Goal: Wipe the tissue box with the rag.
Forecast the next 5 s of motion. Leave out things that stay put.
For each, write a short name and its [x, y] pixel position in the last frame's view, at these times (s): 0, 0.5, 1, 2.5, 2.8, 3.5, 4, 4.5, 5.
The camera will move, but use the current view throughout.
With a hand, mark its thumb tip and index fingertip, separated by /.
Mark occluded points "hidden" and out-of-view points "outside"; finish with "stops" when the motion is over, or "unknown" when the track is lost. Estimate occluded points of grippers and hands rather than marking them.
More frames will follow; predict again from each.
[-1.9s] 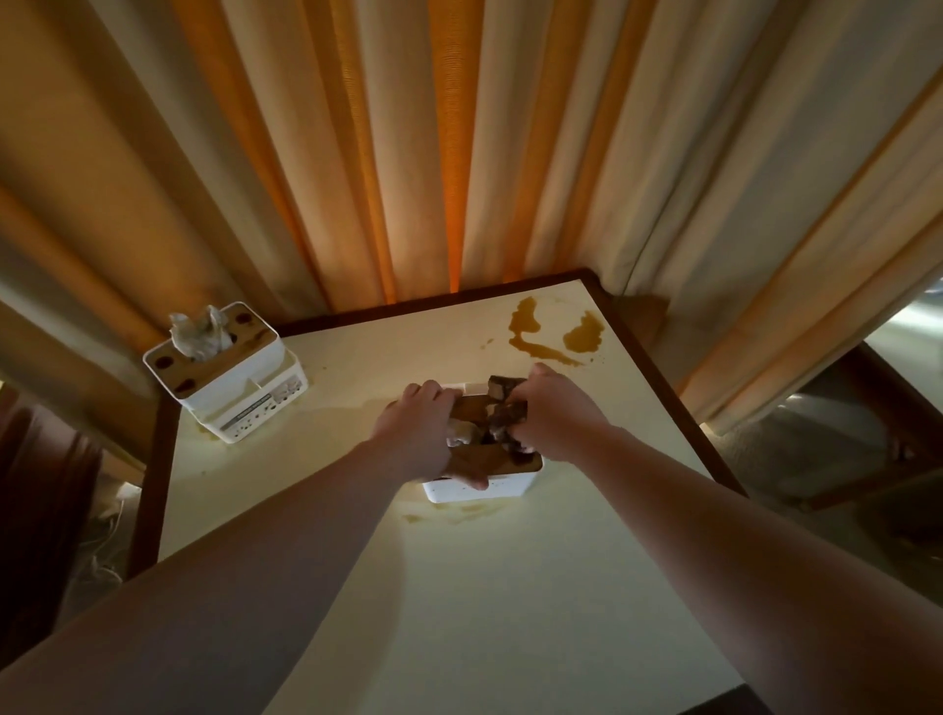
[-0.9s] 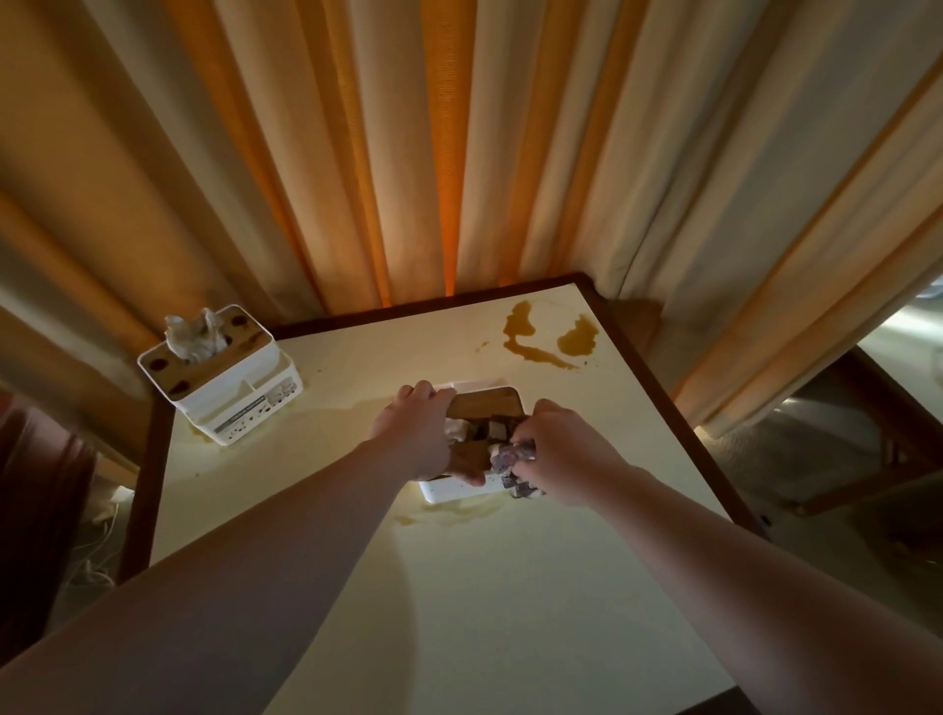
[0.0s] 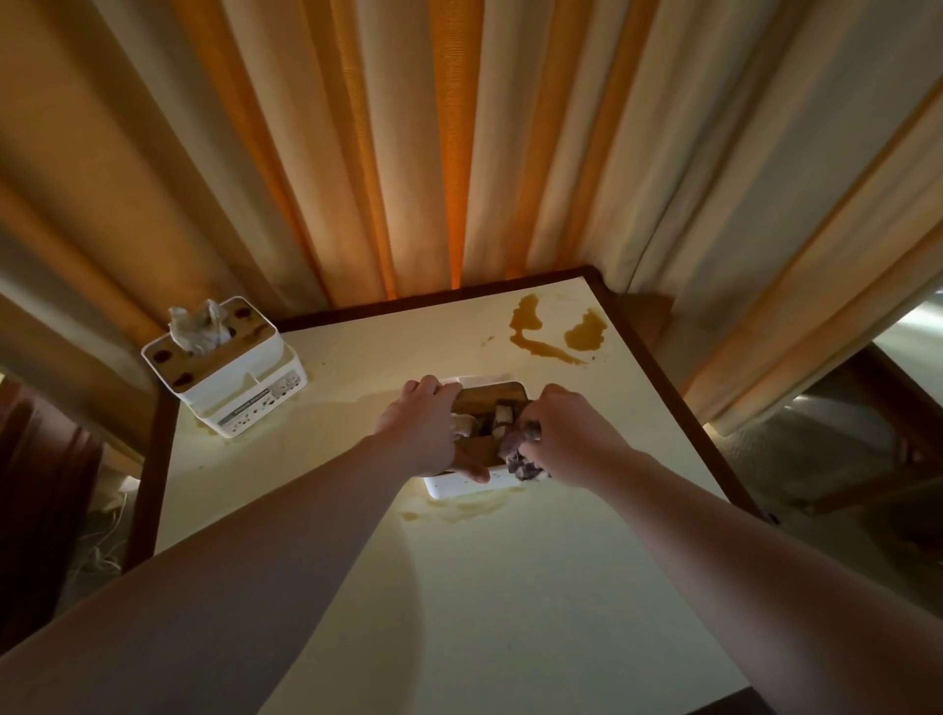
white tissue box with wooden lid: [474, 438] [476, 438] [477, 441] [484, 441] [481, 447] stops
brown checkered rag: [517, 441] [512, 408] [504, 397] [562, 409] [562, 414] [540, 400] [536, 436] [521, 404] [536, 449]
left hand: [499, 484]/[462, 384] [499, 483]/[458, 386] [498, 485]/[458, 392] [444, 510]/[487, 378] [449, 507]/[491, 384] [465, 501]/[489, 371] [510, 505]/[469, 375] [502, 511]/[472, 380] [509, 507]/[471, 376]
right hand: [529, 434]/[524, 433] [521, 405]/[521, 416] [515, 385]/[515, 401] [570, 412]/[570, 388] [568, 419]/[571, 392] [548, 402]/[542, 385] [543, 452]/[539, 451] [536, 394]/[532, 409] [541, 468]/[543, 467]

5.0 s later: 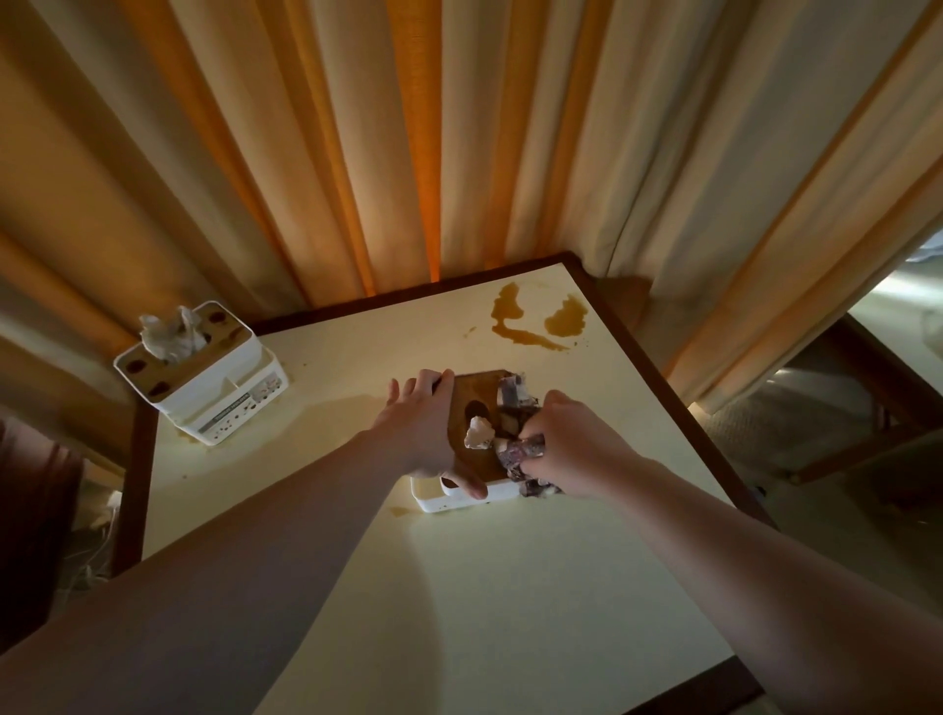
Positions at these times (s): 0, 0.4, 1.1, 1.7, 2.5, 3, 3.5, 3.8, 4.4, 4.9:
white tissue box with wooden lid: [470, 441] [470, 440] [470, 441] [472, 441] [476, 437] [496, 433] stops
brown checkered rag: [520, 436] [504, 390] [513, 411] [514, 408] [540, 380] [538, 390] [550, 444] [546, 424] [546, 452] [521, 389]
left hand: [496, 495]/[452, 368] [489, 498]/[455, 376] [497, 495]/[454, 371] [500, 495]/[452, 368] [495, 493]/[456, 366] [519, 494]/[497, 364] stops
right hand: [525, 455]/[527, 454] [517, 381]/[513, 395] [525, 422]/[528, 422] [524, 425]/[523, 420] [539, 365]/[536, 358] [538, 381]/[534, 364] [544, 454]/[538, 440] [541, 426]/[535, 412] [551, 471]/[538, 450] [525, 395]/[516, 375]

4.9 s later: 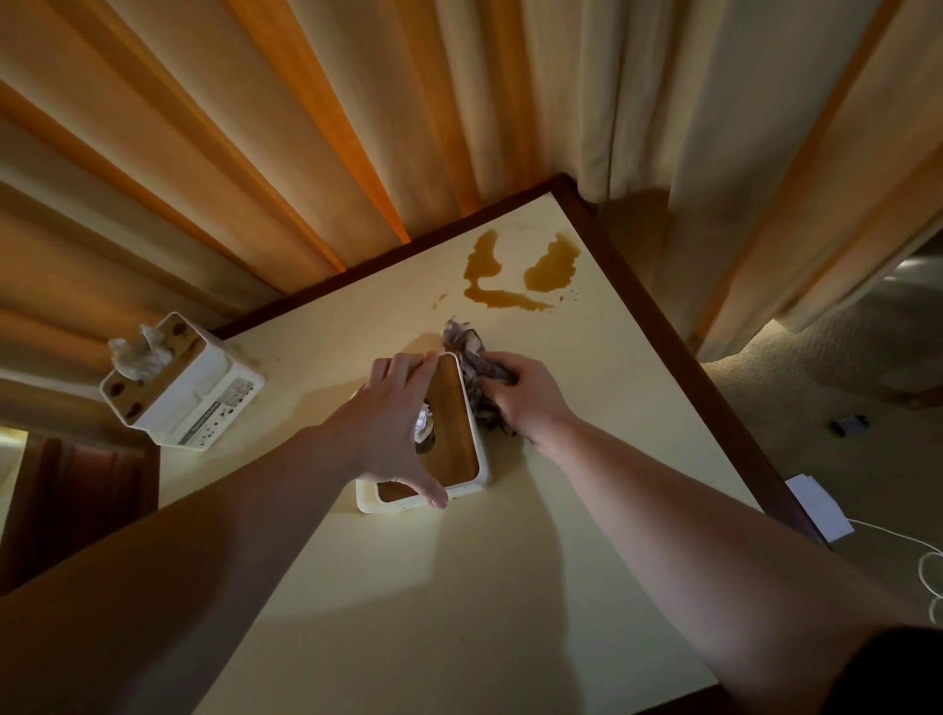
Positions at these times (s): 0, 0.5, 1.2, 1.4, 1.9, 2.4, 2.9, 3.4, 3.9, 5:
white tissue box with wooden lid: [430, 435] [427, 434] [428, 434] [426, 436] [428, 434] [422, 444] [421, 463] stops
brown checkered rag: [476, 373] [511, 454] [499, 421] [513, 457] [488, 384] [528, 442] [527, 466] [491, 498] [505, 447] [502, 455]
left hand: [453, 508]/[439, 348] [454, 507]/[438, 349] [453, 505]/[440, 349] [455, 507]/[439, 347] [458, 501]/[437, 346] [396, 517]/[465, 367] [441, 514]/[460, 373] [437, 514]/[460, 387] [441, 512]/[466, 388] [442, 508]/[466, 385]
right hand: [480, 380]/[470, 357] [500, 480]/[494, 450] [484, 428]/[482, 411] [501, 477]/[493, 455] [475, 374]/[471, 362] [529, 440]/[522, 445] [531, 463]/[522, 458] [475, 509]/[477, 502] [498, 437]/[497, 424] [497, 445]/[491, 433]

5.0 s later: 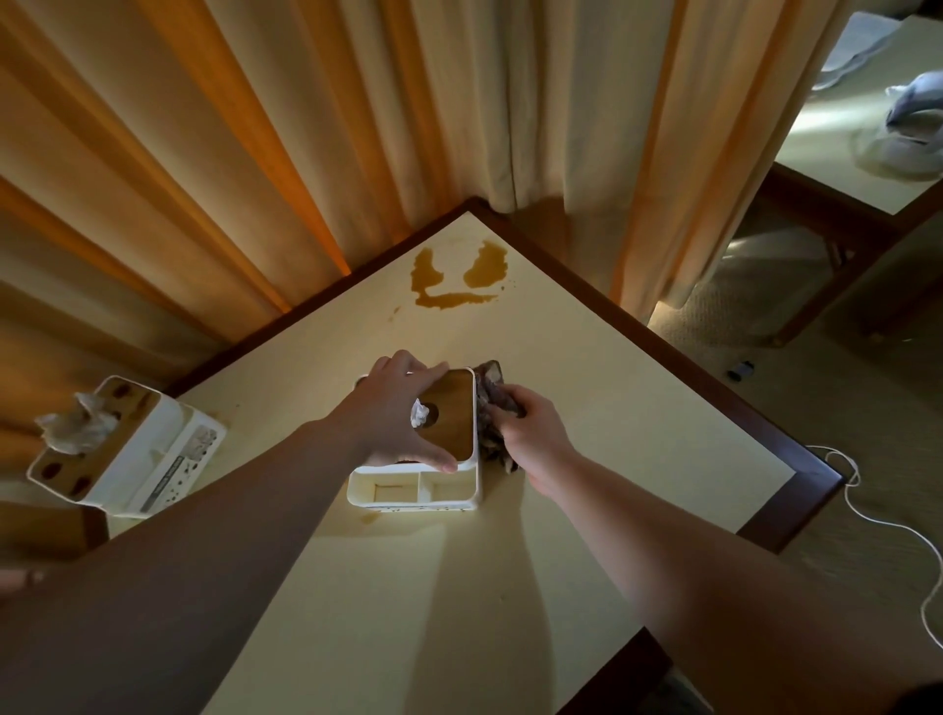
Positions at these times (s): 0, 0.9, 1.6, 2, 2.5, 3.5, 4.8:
white tissue box with wooden lid: [423, 438] [421, 439] [421, 439] [421, 439] [423, 455] [428, 470] [443, 465]
brown checkered rag: [495, 411] [494, 405] [498, 413] [493, 406] [508, 478] [541, 474] [531, 439]
left hand: [457, 466]/[447, 360] [457, 466]/[448, 360] [457, 467]/[448, 360] [459, 465]/[448, 359] [469, 461]/[427, 370] [404, 535]/[463, 382] [452, 536]/[462, 379]
right hand: [488, 405]/[482, 393] [487, 397]/[481, 385] [487, 416]/[486, 405] [491, 406]/[490, 400] [513, 489]/[510, 481] [543, 475]/[536, 467] [533, 440]/[522, 425]

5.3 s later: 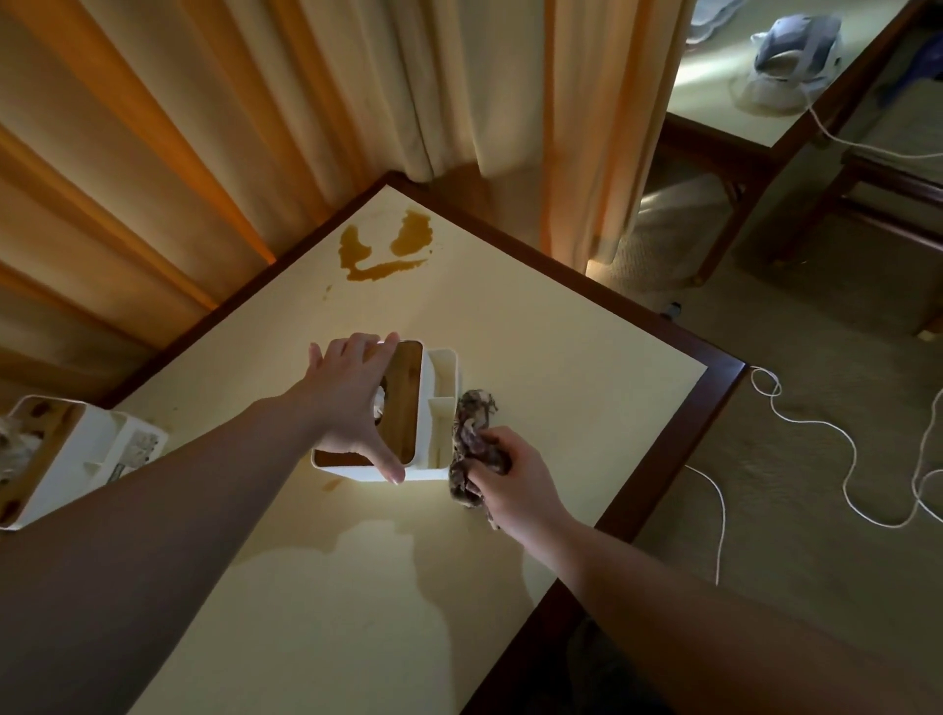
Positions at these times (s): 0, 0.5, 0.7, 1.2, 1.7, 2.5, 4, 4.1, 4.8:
white tissue box with wooden lid: [395, 411] [395, 409] [396, 410] [402, 411] [397, 411] [397, 413] [417, 419] stops
brown checkered rag: [474, 448] [471, 376] [473, 416] [471, 369] [476, 429] [476, 417] [496, 383] [493, 399] [492, 385]
left hand: [409, 475]/[397, 329] [410, 474]/[400, 330] [409, 475]/[400, 328] [414, 473]/[400, 330] [415, 473]/[398, 329] [418, 472]/[396, 331] [434, 483]/[450, 360] [433, 482]/[447, 360] [436, 482]/[442, 360]
right hand: [466, 461]/[466, 449] [472, 371]/[467, 368] [474, 424]/[469, 418] [473, 363]/[465, 357] [472, 442]/[474, 438] [475, 430]/[475, 426] [488, 373]/[485, 365] [484, 394]/[480, 387] [484, 379]/[477, 370]

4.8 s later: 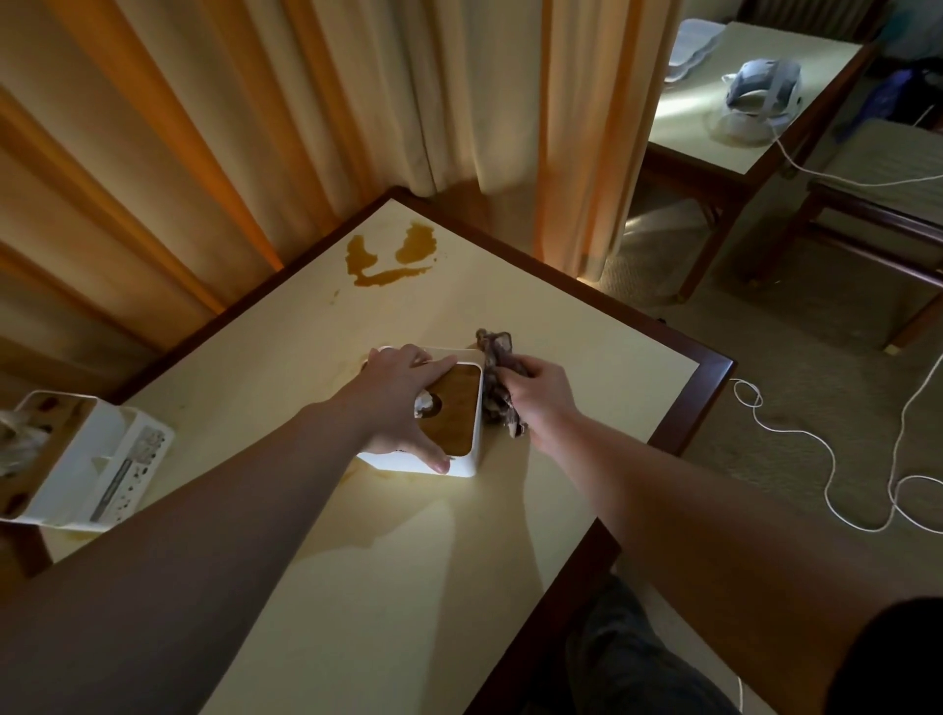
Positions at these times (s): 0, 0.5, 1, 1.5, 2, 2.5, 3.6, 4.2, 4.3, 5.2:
brown checkered rag: [501, 379] [495, 450] [496, 375] [494, 451] [494, 395] [496, 411] [490, 374] [534, 389] [534, 391] [504, 436]
left hand: [452, 467]/[454, 354] [454, 469]/[452, 354] [455, 463]/[452, 351] [456, 464]/[450, 352] [455, 463]/[453, 351] [452, 463]/[454, 351] [462, 463]/[453, 352] [432, 496]/[487, 356] [411, 497]/[489, 360] [485, 468]/[451, 337]
right hand: [493, 373]/[487, 364] [498, 460]/[492, 454] [493, 374]/[484, 369] [496, 460]/[488, 452] [487, 380]/[485, 386] [488, 396]/[488, 397] [483, 353]/[482, 356] [537, 373]/[531, 378] [536, 375]/[532, 381] [496, 426]/[495, 429]

